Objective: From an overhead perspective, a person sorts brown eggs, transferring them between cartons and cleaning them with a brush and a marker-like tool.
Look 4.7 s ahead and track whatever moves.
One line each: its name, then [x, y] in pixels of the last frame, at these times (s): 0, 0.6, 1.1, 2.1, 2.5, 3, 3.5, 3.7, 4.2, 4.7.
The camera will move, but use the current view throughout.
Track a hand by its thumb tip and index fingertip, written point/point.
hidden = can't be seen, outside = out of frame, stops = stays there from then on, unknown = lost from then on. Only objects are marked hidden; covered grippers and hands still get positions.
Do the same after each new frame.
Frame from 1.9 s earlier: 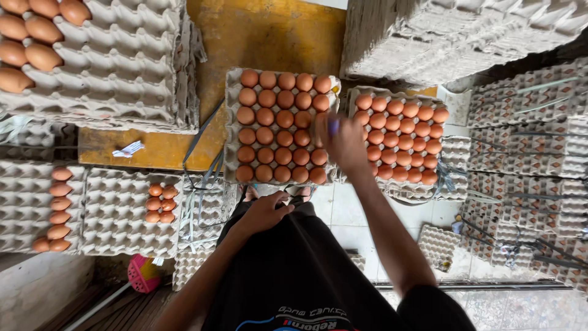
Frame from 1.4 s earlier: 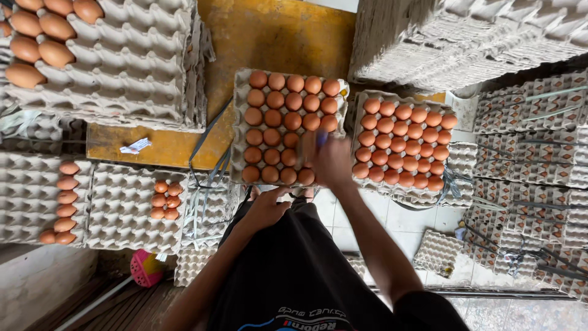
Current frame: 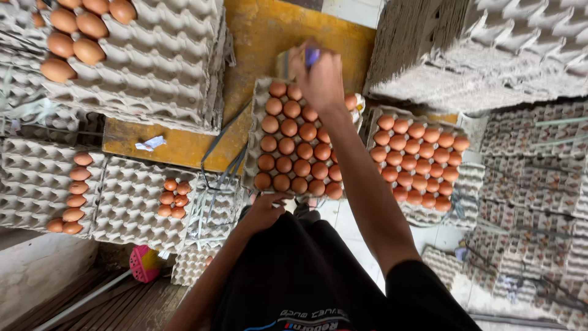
brush with purple-tipped handle: [296, 61] [356, 187] [261, 161] [297, 117] [303, 95] [384, 154] [349, 143] [349, 138] [362, 144] [369, 151]
left hand: [283, 214]/[294, 204] [293, 212]/[300, 203] [295, 211]/[300, 202] [295, 210]/[301, 204] [298, 217]/[300, 211] [277, 140]/[263, 126] [278, 136]/[269, 123] [274, 135]/[260, 120] [261, 128]/[253, 134] [275, 132]/[259, 139]
right hand: [291, 63]/[297, 78] [363, 200]/[359, 193] [261, 175]/[265, 169] [294, 125]/[300, 128] [301, 114]/[304, 108] [372, 150]/[372, 156] [338, 143]/[349, 139] [339, 144]/[351, 141] [353, 147]/[355, 156] [360, 151]/[366, 159]

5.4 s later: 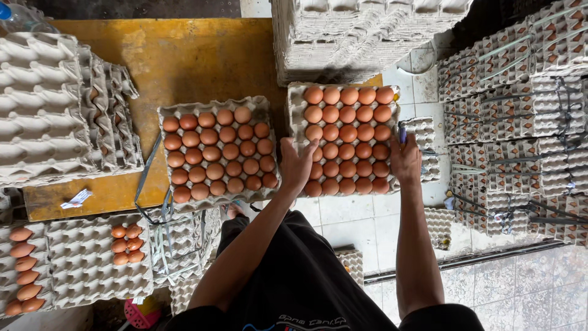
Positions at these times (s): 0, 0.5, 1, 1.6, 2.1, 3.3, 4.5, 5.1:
brush with purple-tipped handle: [402, 140] [416, 130] [288, 136] [261, 169] [25, 160] outside [254, 100] [283, 111]
single brown egg: outside outside outside outside outside outside [257, 111] [231, 121]
left hand: [319, 146]/[296, 143] [319, 165]/[290, 149] [228, 217]/[229, 228] [224, 211]/[223, 210] [187, 255]/[188, 265] [184, 267]/[192, 270] [208, 244]/[209, 253] [202, 231]/[202, 236]
right hand: [392, 141]/[399, 149] [409, 131]/[405, 137] [295, 127]/[286, 139] [268, 154]/[264, 169] [35, 175]/[33, 155] outside [261, 121]/[264, 106] [283, 97]/[283, 107]

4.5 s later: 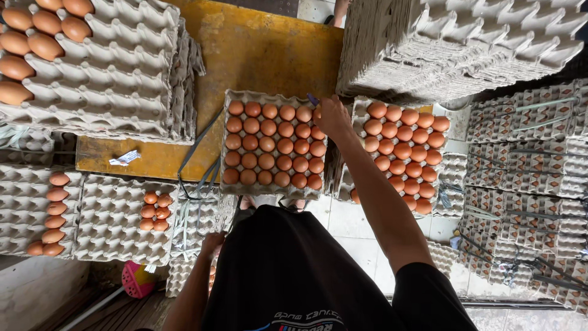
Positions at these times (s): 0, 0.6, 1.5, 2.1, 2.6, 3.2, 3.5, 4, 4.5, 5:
brush with purple-tipped handle: [315, 102] [357, 120] [330, 174] [298, 85] [283, 178] [261, 82] [240, 178] [294, 178] [285, 157] [259, 137]
left hand: [232, 229]/[229, 238] [231, 216]/[227, 220] [255, 218]/[253, 221] [281, 210]/[285, 207] [272, 210]/[277, 206] [263, 206]/[271, 200] [254, 204]/[259, 204] [263, 204]/[270, 206] stops
right hand: [317, 124]/[323, 110] [363, 107]/[356, 117] [325, 180]/[325, 184] [294, 79]/[302, 92] [278, 178]/[291, 193] [257, 81]/[267, 95] [234, 175]/[243, 182] [297, 190]/[298, 184] [288, 169]/[286, 162] [260, 143]/[253, 139]

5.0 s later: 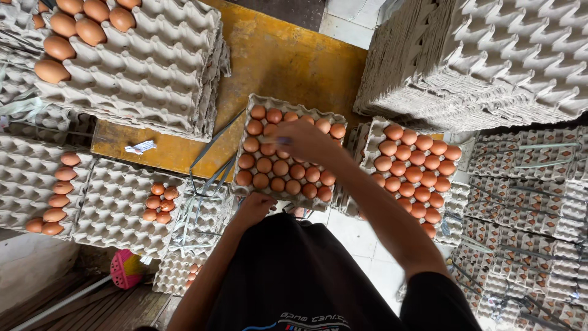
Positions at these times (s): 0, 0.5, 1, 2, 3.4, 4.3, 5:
brush with purple-tipped handle: [277, 141] [340, 138] [260, 112] [362, 191] [363, 215] [458, 224] [505, 220]
full cardboard tray of brown eggs: [289, 153] [289, 153] [289, 153] [289, 153] [304, 167] [412, 183] [418, 183]
single brown egg: [337, 131] [337, 131] [337, 131] [337, 131] [367, 144] [472, 165] [479, 166]
left hand: [274, 206]/[279, 210] [275, 207]/[279, 210] [277, 204]/[273, 218] [257, 169]/[255, 171] [255, 148]/[249, 152] [408, 174]/[375, 166] [370, 196]/[350, 188]
right hand: [278, 147]/[272, 142] [335, 148]/[339, 144] [261, 121]/[258, 121] [383, 157]/[364, 177] [367, 184]/[364, 186] [464, 200]/[454, 200] [534, 211]/[513, 206]

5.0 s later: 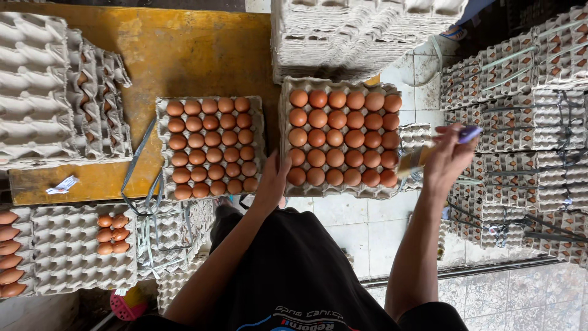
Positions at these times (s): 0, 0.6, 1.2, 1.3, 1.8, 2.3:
brush with purple-tipped handle: [434, 151] [243, 89] [229, 187] [226, 175] [197, 113] [191, 184]
left hand: [291, 165]/[277, 163] [199, 225]/[192, 235] [214, 213]/[218, 215] [214, 211]/[221, 209] [208, 213]/[213, 205] [207, 211]/[213, 208]
right hand: [456, 133]/[439, 134] [239, 87]/[248, 92] [233, 183]/[234, 187] [218, 164]/[233, 171] [189, 115]/[201, 117] [191, 177]/[203, 183]

